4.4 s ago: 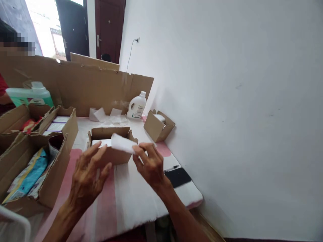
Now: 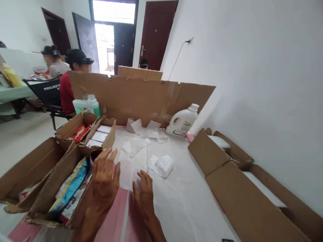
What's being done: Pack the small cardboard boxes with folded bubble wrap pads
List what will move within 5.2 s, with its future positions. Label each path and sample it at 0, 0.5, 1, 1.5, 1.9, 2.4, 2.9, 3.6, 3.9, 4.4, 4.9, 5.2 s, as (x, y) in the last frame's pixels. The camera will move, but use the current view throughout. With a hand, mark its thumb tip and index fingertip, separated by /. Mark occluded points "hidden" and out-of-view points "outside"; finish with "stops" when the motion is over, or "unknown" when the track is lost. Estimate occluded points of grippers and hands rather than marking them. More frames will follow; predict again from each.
small cardboard box with snack packets: (68, 188) (80, 178) (130, 171) (144, 174) stops
bubble wrap pad: (162, 165) (160, 164) (189, 181) (219, 204) outside outside outside outside outside outside outside outside
left hand: (120, 167)/(120, 153) (97, 182)/(96, 184) (136, 188)/(142, 187) (173, 230)/(180, 218) outside/(137, 233) outside (141, 208)/(139, 210) outside outside outside/(122, 226) outside/(116, 223) outside/(116, 221)
right hand: (136, 183)/(137, 174) (160, 171)/(161, 164) (192, 179)/(188, 175) (240, 225)/(237, 219) outside outside outside outside outside outside outside/(126, 215) outside/(183, 227)

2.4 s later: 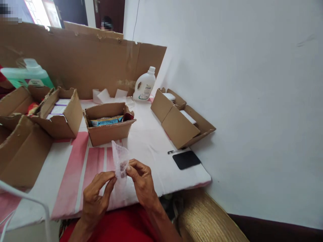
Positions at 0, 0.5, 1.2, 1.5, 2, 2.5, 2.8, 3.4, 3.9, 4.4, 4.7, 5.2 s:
bubble wrap pad: (120, 165) (117, 179) (134, 180) (121, 177) (119, 179) (118, 177) (120, 177) (116, 188) (116, 175) (115, 175) (113, 175) (113, 173)
left hand: (112, 180)/(114, 180) (111, 148)/(112, 151) (123, 182)/(122, 175) (110, 192)/(114, 174) (106, 185)/(101, 165) (100, 188)/(97, 168) (104, 187)/(97, 167) (70, 211)/(85, 198) (81, 184)/(80, 185) (81, 184)/(80, 179) (103, 189)/(108, 174) (112, 199)/(119, 183)
right hand: (126, 167)/(124, 171) (141, 174)/(140, 180) (151, 185)/(150, 191) (151, 185)/(150, 190) (142, 195)/(135, 198) (98, 185)/(105, 161) (141, 170)/(146, 154) (157, 195)/(147, 185) (151, 175)/(153, 180) (150, 173)/(153, 179) (149, 173)/(153, 178) (111, 194)/(114, 172)

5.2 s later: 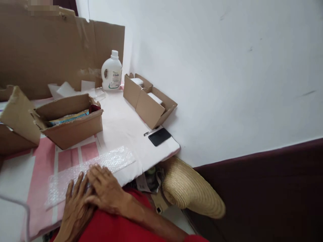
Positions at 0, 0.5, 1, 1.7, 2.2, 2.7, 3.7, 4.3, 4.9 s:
bubble wrap pad: (91, 171) (92, 175) (96, 172) (103, 166) (113, 160) (112, 161) (128, 154) (133, 159) (124, 156)
left hand: (94, 196)/(98, 179) (98, 195)/(100, 177) (64, 201)/(57, 191) (82, 184)/(78, 191) (116, 169)/(114, 170) (113, 170)/(117, 170) (130, 155)/(124, 147) (134, 151)/(129, 148) (118, 154)/(112, 146)
right hand: (90, 192)/(89, 170) (102, 193)/(103, 168) (97, 194)/(91, 185) (98, 193)/(91, 187) (102, 195)/(91, 191) (119, 182)/(112, 174) (121, 179)/(115, 171) (123, 178)/(119, 173) (123, 171)/(120, 168)

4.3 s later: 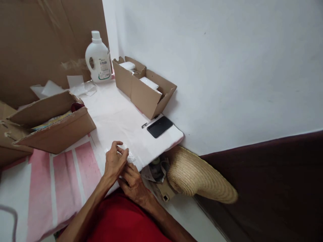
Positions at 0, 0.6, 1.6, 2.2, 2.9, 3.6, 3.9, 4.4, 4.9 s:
small cardboard box with snack packets: (55, 124) (55, 124) (55, 124) (55, 124) (55, 124) (52, 129) (53, 122) (85, 101) (116, 90)
bubble wrap pad: (127, 157) (117, 155) (108, 162) (102, 164) (34, 130) (47, 124) (50, 119) (82, 96) (112, 83)
left hand: (128, 149)/(123, 145) (109, 155)/(105, 145) (113, 173)/(116, 159) (96, 166)/(105, 156) (4, 133)/(10, 125) (35, 152)/(34, 146) (38, 147)/(38, 138) (65, 105)/(68, 103) (113, 100)/(107, 98)
right hand: (118, 179)/(113, 174) (118, 172)/(115, 168) (114, 175)/(111, 159) (110, 162)/(105, 161) (55, 133)/(55, 130) (75, 129)/(75, 119) (80, 128)/(82, 116) (104, 117)/(107, 105) (119, 114)/(126, 104)

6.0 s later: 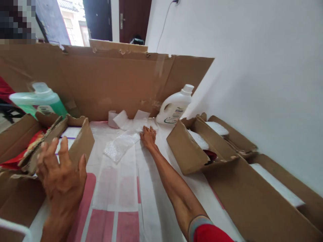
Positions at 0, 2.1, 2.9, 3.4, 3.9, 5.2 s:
bubble wrap pad: (123, 143) outside outside outside outside outside
left hand: (84, 156)/(64, 137) outside outside outside outside outside

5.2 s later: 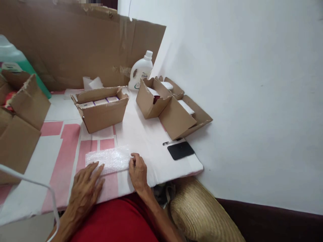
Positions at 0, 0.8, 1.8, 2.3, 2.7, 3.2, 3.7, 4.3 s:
bubble wrap pad: (108, 161) (110, 159) (119, 171) (118, 169) (116, 177) (115, 171) (117, 169) (98, 78)
left hand: (99, 179)/(101, 165) (96, 177)/(103, 169) (107, 183)/(109, 179) (116, 182)/(110, 167) (107, 186)/(112, 184) (109, 173)/(104, 163) (111, 182)/(117, 172) (93, 95)/(98, 88)
right hand: (134, 160)/(131, 155) (111, 177)/(109, 166) (129, 182)/(126, 183) (132, 173)/(130, 179) (128, 185)/(126, 179) (128, 174)/(126, 179) (123, 181)/(124, 170) (111, 94)/(105, 95)

